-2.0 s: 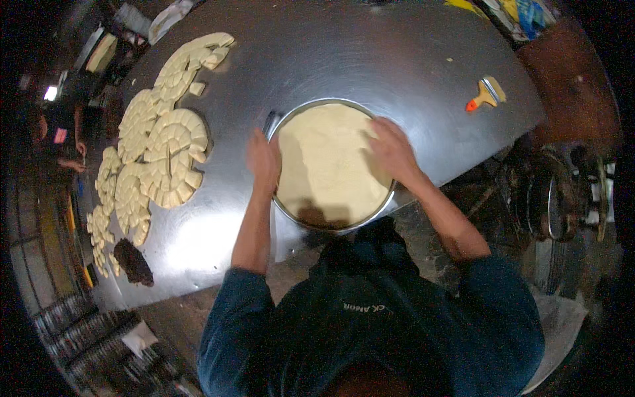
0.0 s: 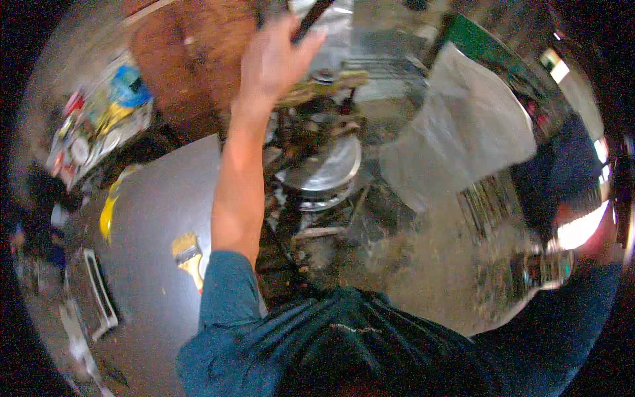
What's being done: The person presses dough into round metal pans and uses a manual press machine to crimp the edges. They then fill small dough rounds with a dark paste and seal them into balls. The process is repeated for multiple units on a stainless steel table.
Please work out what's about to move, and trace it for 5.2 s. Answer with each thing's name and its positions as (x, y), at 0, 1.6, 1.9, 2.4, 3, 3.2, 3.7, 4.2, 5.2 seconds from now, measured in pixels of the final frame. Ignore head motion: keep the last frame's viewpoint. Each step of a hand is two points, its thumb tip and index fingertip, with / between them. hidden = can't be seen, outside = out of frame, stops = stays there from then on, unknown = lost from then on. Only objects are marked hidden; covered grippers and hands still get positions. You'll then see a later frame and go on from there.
round metal pan with handle: (321, 189) (321, 189) (321, 189) (321, 189) (327, 184) (338, 199) (348, 283) outside hidden
large dough disc: hidden hidden hidden hidden (330, 195) (336, 200) (344, 280) outside hidden
long metal press lever: (312, 18) (334, 168) (393, 183) hidden hidden hidden hidden hidden hidden
left hand: (337, 38)/(319, 35) (389, 263)/(385, 261) (429, 253)/(426, 251) unknown
right hand: outside (386, 282)/(395, 268) (431, 274)/(424, 266) (392, 164)/(382, 166) (359, 182)/(351, 196) (373, 173)/(367, 188) (346, 224)/(342, 235) outside unknown

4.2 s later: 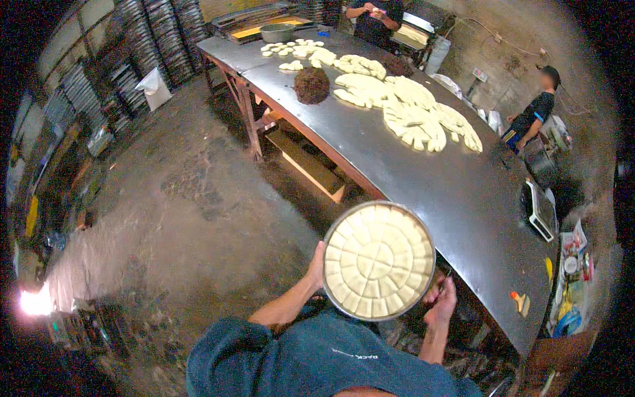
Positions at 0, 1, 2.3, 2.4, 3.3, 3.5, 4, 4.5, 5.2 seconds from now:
round metal pan with handle: (379, 261) (362, 60) (336, 41) (334, 37) (362, 37) (370, 37) (369, 102) (361, 284) (427, 376)
large dough disc: (379, 261) (364, 76) (339, 55) (338, 54) (342, 50) stops
left hand: (323, 241)/(345, 243) (374, 71)/(373, 63) (329, 43)/(337, 42) (327, 45)/(335, 44) (275, 68)/(277, 71) (285, 60)/(288, 62) (332, 100)/(340, 107) (368, 239)/(384, 243) (439, 345)/(444, 348)
right hand: (451, 277)/(439, 281) (377, 40)/(377, 43) (332, 38)/(334, 37) (334, 37)/(337, 36) (362, 36)/(369, 37) (376, 25)/(379, 29) (396, 116)/(391, 123) (308, 331)/(315, 324) outside

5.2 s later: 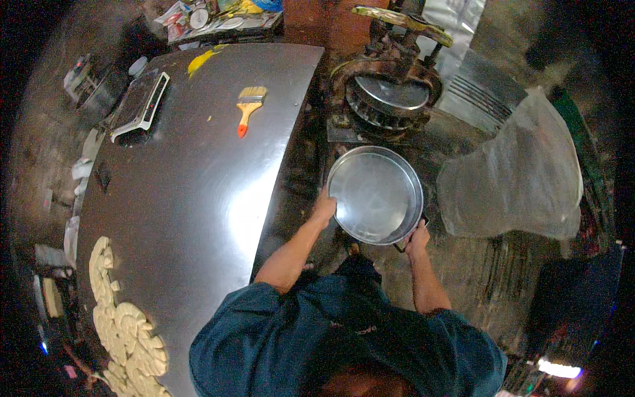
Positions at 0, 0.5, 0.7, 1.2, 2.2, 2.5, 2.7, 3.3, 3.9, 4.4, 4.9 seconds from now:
round metal pan with handle: (374, 196) (388, 161) (384, 144) (398, 93) hidden hidden hidden hidden hidden hidden hidden
left hand: (333, 201)/(333, 188) (353, 164)/(342, 160) (340, 181)/(334, 180) (357, 335)/(359, 335) outside outside outside outside outside outside outside
right hand: (423, 220)/(416, 227) (427, 185)/(418, 190) (410, 176)/(399, 181) (400, 128)/(385, 137) outside outside outside outside outside outside outside

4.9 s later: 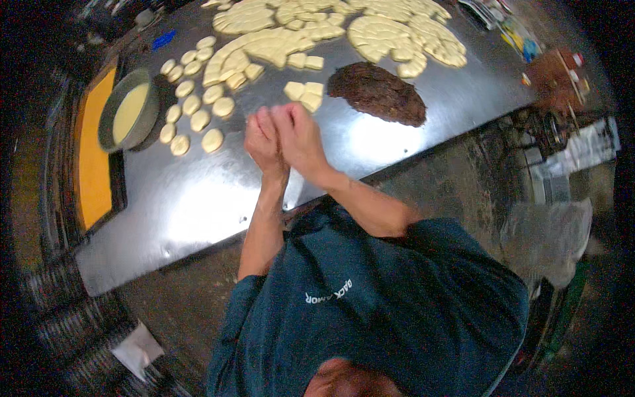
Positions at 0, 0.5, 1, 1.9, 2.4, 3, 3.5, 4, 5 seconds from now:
small dough piece: (282, 160) (324, 132) (315, 124) (303, 145) (363, 91) (358, 77) (245, 118) (220, 149) (350, 158)
left hand: (263, 111)/(271, 119) (319, 130)/(323, 131) (306, 126)/(308, 127) (300, 141)/(303, 141) (354, 88)/(361, 90) (356, 90)/(350, 79) (224, 104)/(256, 110) (201, 130)/(230, 135) (306, 89)/(296, 86)
right hand: (282, 109)/(281, 116) (393, 116)/(394, 107) (405, 135)/(406, 121) (411, 118)/(409, 118) (374, 102)/(373, 87) (365, 88)/(363, 81) (260, 124)/(251, 111) (235, 157)/(224, 148) (355, 157)/(350, 151)

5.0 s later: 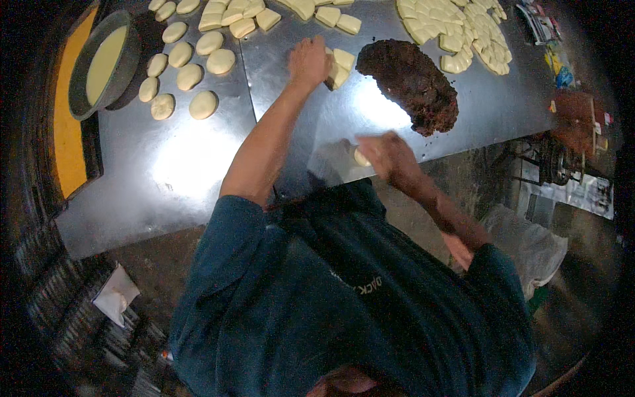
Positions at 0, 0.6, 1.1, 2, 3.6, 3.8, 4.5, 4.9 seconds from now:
small dough piece: (363, 156) (299, 147) (240, 142) (171, 150) stops
small dough piece: (325, 60) (208, 179) (189, 213) (332, 144) (382, 100) (383, 93) (251, 157) (213, 172)
left hand: (328, 54)/(316, 47) (187, 153)/(203, 161) (186, 211)/(183, 202) (324, 135)/(329, 135) (379, 89)/(384, 91) (382, 88)/(385, 86) (229, 142)/(249, 128) (177, 147)/(217, 146)
right hand: (369, 155)/(364, 144) (337, 143)/(334, 114) (248, 147)/(240, 127) (347, 175)/(350, 161) (417, 114)/(417, 94) (396, 115)/(397, 89) (270, 154)/(269, 127) (230, 179)/(216, 167)

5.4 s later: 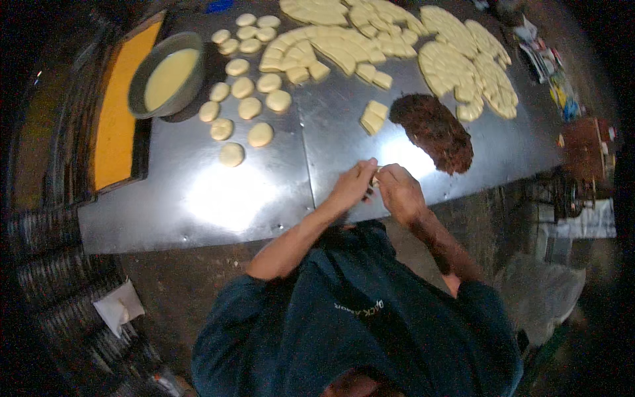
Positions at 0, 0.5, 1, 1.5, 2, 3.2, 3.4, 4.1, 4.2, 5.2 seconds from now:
small dough piece: (375, 180) (390, 189) (389, 201) (263, 162) stops
small dough piece: (371, 123) (361, 131) (319, 167) (242, 216) (345, 162) (364, 146) (323, 150) (339, 135) (349, 118) (362, 198)
left hand: (366, 156)/(364, 162) (356, 135)/(348, 127) (317, 172)/(313, 164) (244, 208)/(245, 203) (326, 148)/(334, 149) (358, 143)/(365, 143) (318, 144)/(326, 141) (328, 136)/(327, 120) (330, 107)/(342, 110) (315, 188)/(316, 182)
right hand: (382, 189)/(379, 178) (381, 174)/(383, 150) (382, 177)/(384, 158) (281, 167)/(274, 154) (347, 141)/(346, 147) (374, 158)/(373, 139) (347, 159)/(341, 143) (348, 146)/(344, 129) (350, 126)/(349, 110) (371, 205)/(367, 199)

